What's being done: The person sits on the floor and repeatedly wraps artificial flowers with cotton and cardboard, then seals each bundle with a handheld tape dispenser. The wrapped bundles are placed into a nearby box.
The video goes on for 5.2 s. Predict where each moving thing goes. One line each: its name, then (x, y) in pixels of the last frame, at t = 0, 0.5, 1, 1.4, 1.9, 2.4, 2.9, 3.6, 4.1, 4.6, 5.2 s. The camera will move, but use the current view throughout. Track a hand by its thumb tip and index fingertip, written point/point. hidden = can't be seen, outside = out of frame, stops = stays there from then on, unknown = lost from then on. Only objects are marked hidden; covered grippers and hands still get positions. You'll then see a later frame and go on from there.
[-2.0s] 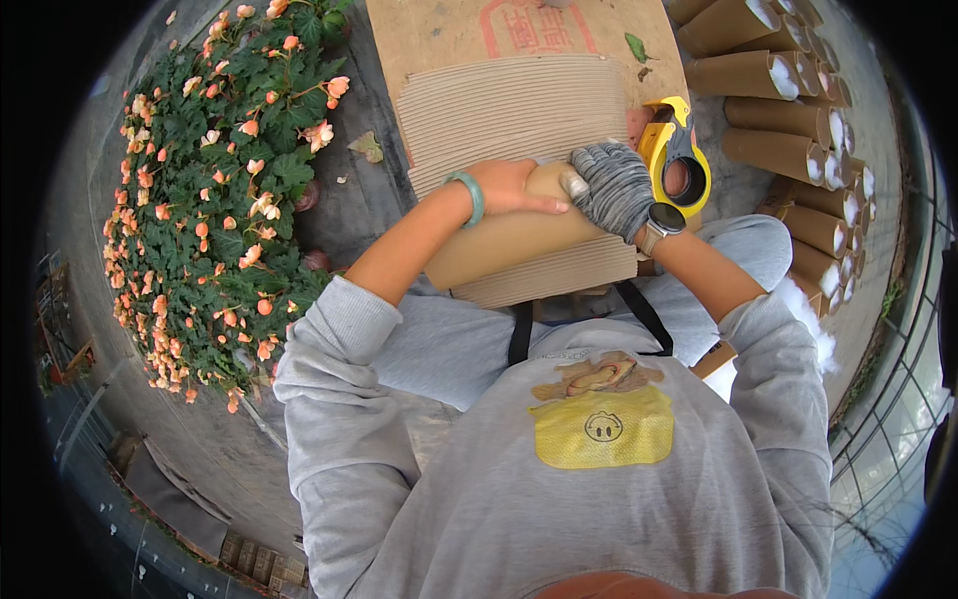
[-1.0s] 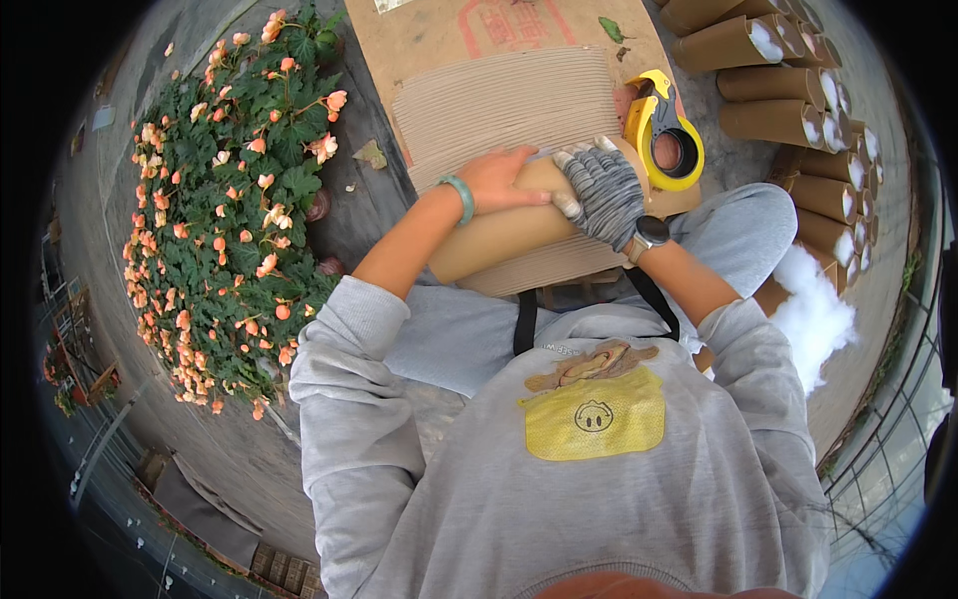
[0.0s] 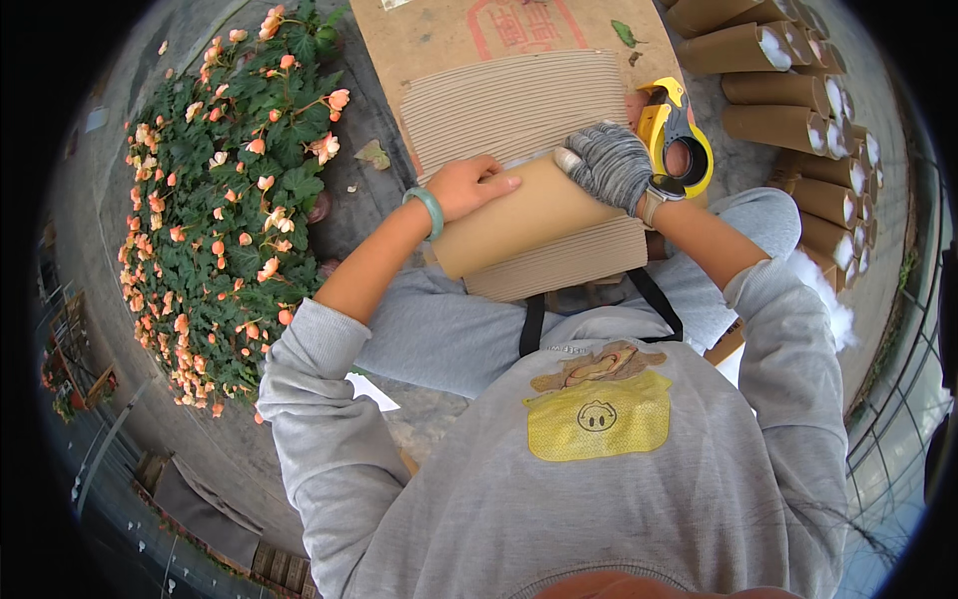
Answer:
rolled cardboard flower bundle: (527, 211) (519, 205) (510, 226) (513, 143) (505, 162) (489, 182) (496, 161) (496, 179) (502, 157) (551, 147) (777, 142)
yellow tape dispenser: (674, 141) (674, 141) (674, 141) (660, 130) (633, 203) (653, 197) (642, 254) (649, 194) (630, 217) (668, 170) (668, 170)
left hand: (514, 183)/(498, 182) (474, 173)/(449, 173) (562, 231)/(542, 176) (545, 178)/(519, 119) (540, 189)/(521, 132) (541, 187)/(523, 134) (529, 181)/(520, 106) (546, 194)/(528, 154) (531, 170)/(515, 99) (542, 95)/(602, 99) (743, 278)/(781, 253)
right hand: (565, 157)/(576, 152) (550, 138)/(560, 130) (563, 191)/(568, 176) (637, 172)/(654, 146) (657, 223)/(637, 193) (660, 285)/(657, 221) (660, 299)/(643, 253) (695, 194)/(643, 179) (622, 231)/(615, 198) (707, 304)/(693, 227) (833, 196)/(820, 190)

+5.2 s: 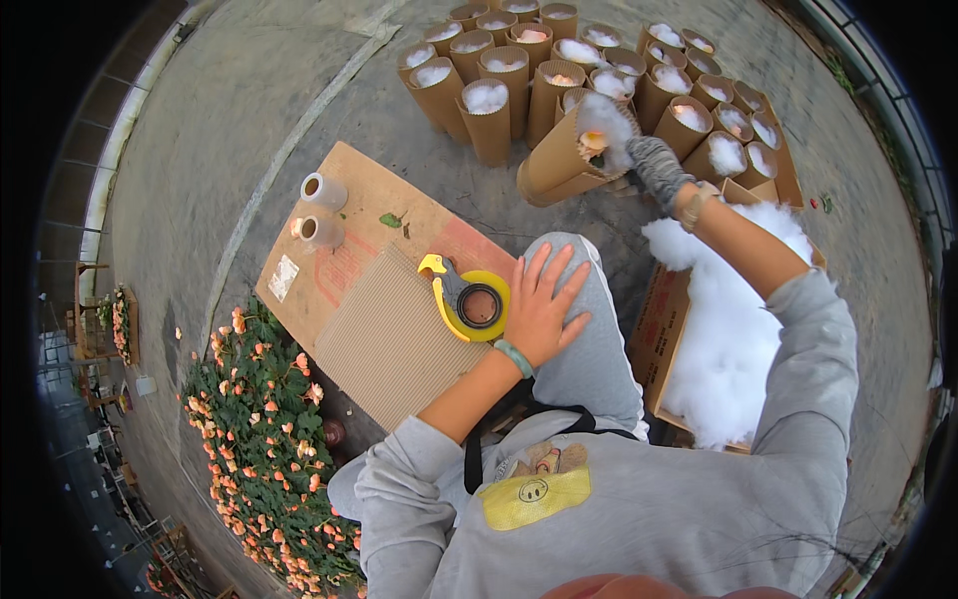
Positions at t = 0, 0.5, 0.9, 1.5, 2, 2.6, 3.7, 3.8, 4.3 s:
rolled cardboard flower bundle: (572, 154) (525, 139) (522, 133) (508, 125) (508, 125) (508, 125) hidden hidden hidden
wad of white cotton: hidden hidden hidden hidden (770, 224) (607, 211) (407, 378) stops
left hand: (583, 318)/(586, 268) (576, 332)/(573, 286) (571, 331)/(567, 287) (560, 320)/(559, 276) (572, 303)/(569, 258) (627, 312)/(576, 247) (426, 369)/(411, 365) (427, 365)/(412, 360) (405, 423)/(396, 425)
right hand: (619, 145)/(610, 155) (529, 125)/(530, 140) (520, 121)/(522, 142) (713, 279)/(732, 228) (785, 235)/(795, 234) (533, 184)/(548, 132) (418, 370)/(422, 345) (429, 373)/(426, 348) (409, 366)/(382, 339)

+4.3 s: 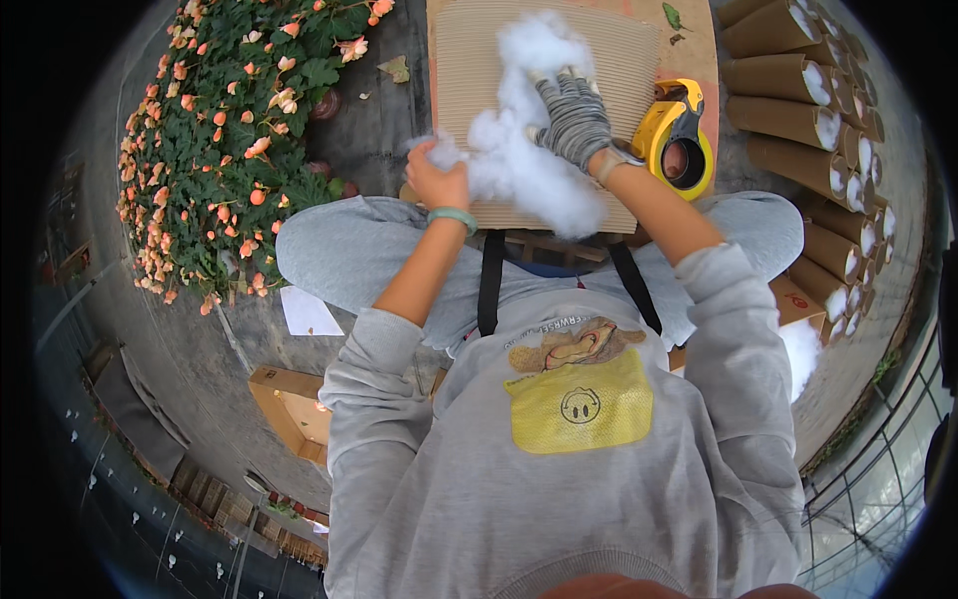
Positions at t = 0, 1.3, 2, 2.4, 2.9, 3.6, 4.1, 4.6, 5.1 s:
yellow tape dispenser: (675, 141) (675, 141) (676, 132) (701, 97) stops
corrugated cardboard wrapping sheet: (542, 117) (542, 117) (542, 117) (542, 117) (539, 112) (538, 50) stops
wad of white cotton: (524, 127) (535, 114) (546, 117) (539, 118) (546, 113) (532, 48) (533, 46) outside outside
potted plant with peach flowers: hidden hidden hidden hidden hidden hidden hidden (312, 217) (352, 209)
left hand: (442, 157)/(429, 150) (527, 179)/(520, 165) (562, 99)/(559, 70) (555, 127)/(555, 101) (552, 122)/(553, 76) (479, 96)/(453, 74) (559, 101)/(539, 64) (405, 251)/(398, 243) (397, 215)/(386, 215)
right hand: (531, 115)/(537, 66) (544, 159)/(531, 133) (635, 158)/(672, 140) (564, 98)/(561, 63) (639, 86)/(643, 66) (647, 135)/(660, 113) (561, 196)/(570, 137) (603, 195)/(599, 182) (587, 238)/(592, 204)

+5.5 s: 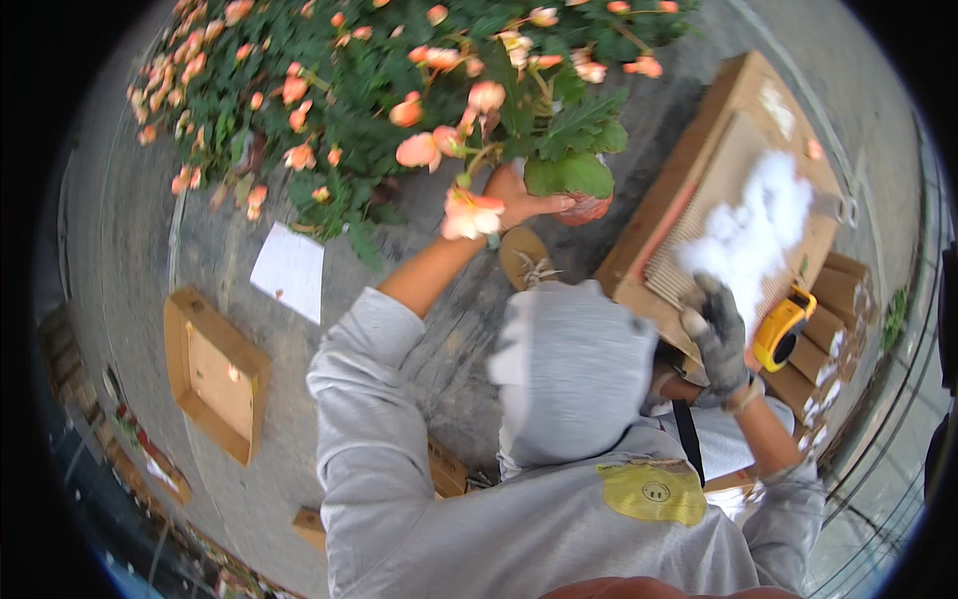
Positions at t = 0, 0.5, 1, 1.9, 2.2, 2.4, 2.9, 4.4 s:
yellow tape dispenser: (783, 329) (783, 329) (783, 329) (783, 329) (783, 329) (787, 332) (822, 323) (776, 350)
corrugated cardboard wrapping sheet: (737, 225) (737, 225) (737, 225) (732, 232) (747, 228) (745, 229) (747, 232) (720, 261)
potted plant with peach flowers: (531, 147) (785, 241) (736, 257) (735, 244) (732, 238) (732, 237) (734, 240) (690, 301)
left hand: (565, 207)/(560, 164) (764, 189)/(787, 204) (746, 332)/(771, 279) (742, 297)/(783, 277) (735, 298)/(777, 275) (736, 293)/(774, 275) (746, 298)/(772, 258) (729, 279)/(683, 262)
right hand: (688, 317)/(701, 273) (802, 334)/(858, 273) (748, 306)/(776, 271) (731, 329)/(745, 311) (749, 308)/(761, 291) (763, 321)/(775, 309) (832, 341)/(816, 322) (720, 350)/(741, 309)

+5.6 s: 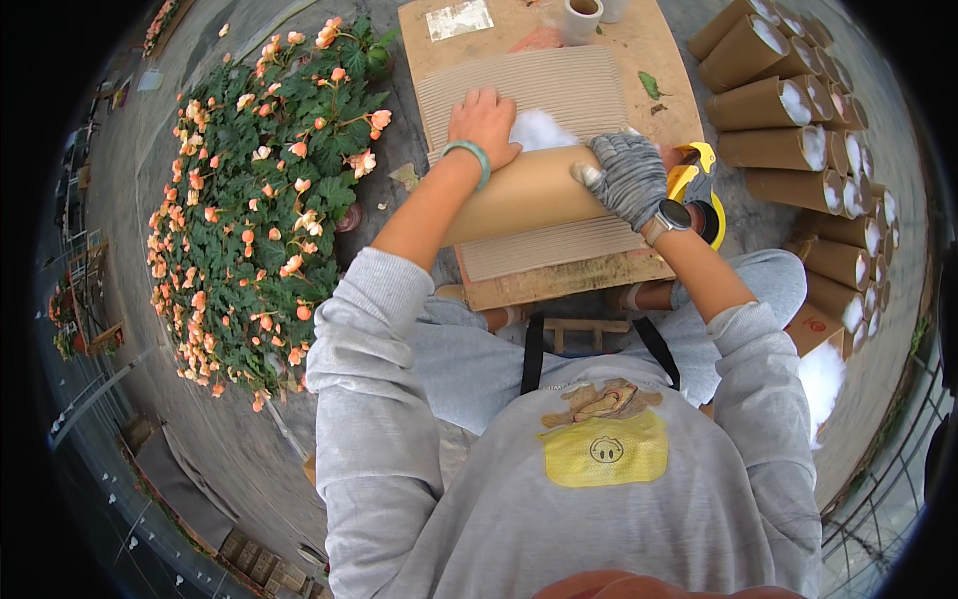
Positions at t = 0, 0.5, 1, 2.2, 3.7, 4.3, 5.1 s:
yellow tape dispenser: (698, 195) (698, 195) (698, 195) (698, 195) (692, 195) (660, 306) (664, 331)
corrugated cardboard wrapping sheet: (527, 192) (543, 233) (545, 248) (531, 231) (538, 198) (532, 207) (524, 202)
wad of white cotton: (536, 132) (521, 184) (549, 183) (565, 170) hidden hidden hidden
left hand: (515, 138)/(514, 116) (542, 216)/(545, 192) (549, 211)/(578, 194) (532, 197)/(558, 185) (571, 217)/(558, 160) (572, 219)/(556, 169) (554, 214)/(535, 159)
right hand: (577, 169)/(592, 146) (592, 239)/(612, 198) (598, 251)/(621, 208) (602, 210)/(620, 176) (655, 221)/(678, 203) (663, 343)/(654, 310) (664, 330)/(649, 313)

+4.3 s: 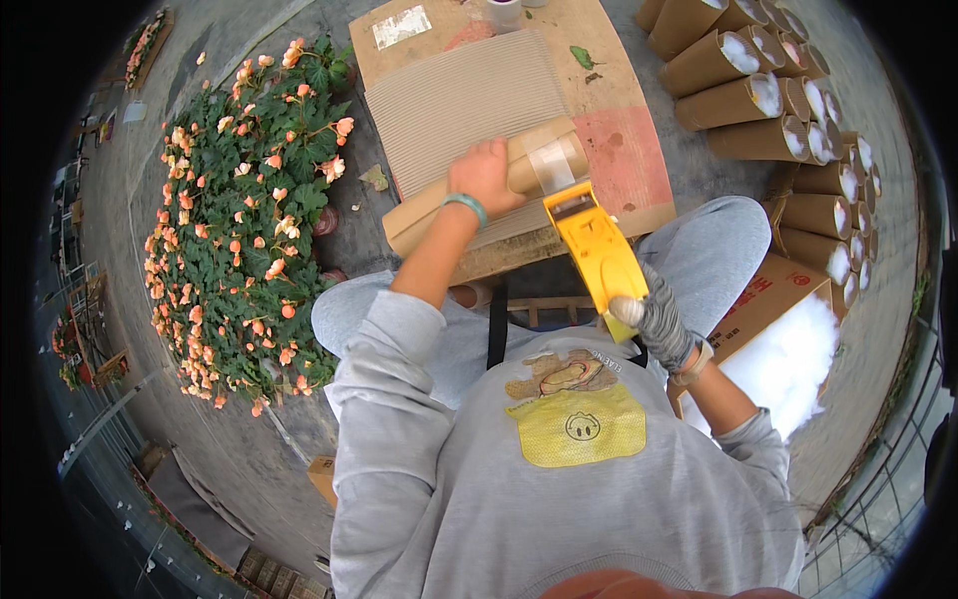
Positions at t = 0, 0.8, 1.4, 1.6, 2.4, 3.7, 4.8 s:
yellow tape dispenser: (596, 255) (601, 275) (625, 159) (638, 155) stops
corrugated cardboard wrapping sheet: (482, 187) (474, 184) (477, 188) (495, 216) (839, 272) hidden hidden
left hand: (521, 194)/(500, 148) (503, 191)/(481, 142) (467, 156)/(484, 141) (472, 173)/(504, 165) (733, 237)/(734, 215) (737, 232)/(744, 227) (749, 374)/(784, 374)
right hand: (610, 295)/(603, 267) (603, 278)/(593, 267) (593, 211)/(618, 181) (573, 220)/(584, 162) (858, 347)/(851, 324) (821, 317)/(833, 322) (770, 391)/(770, 381)

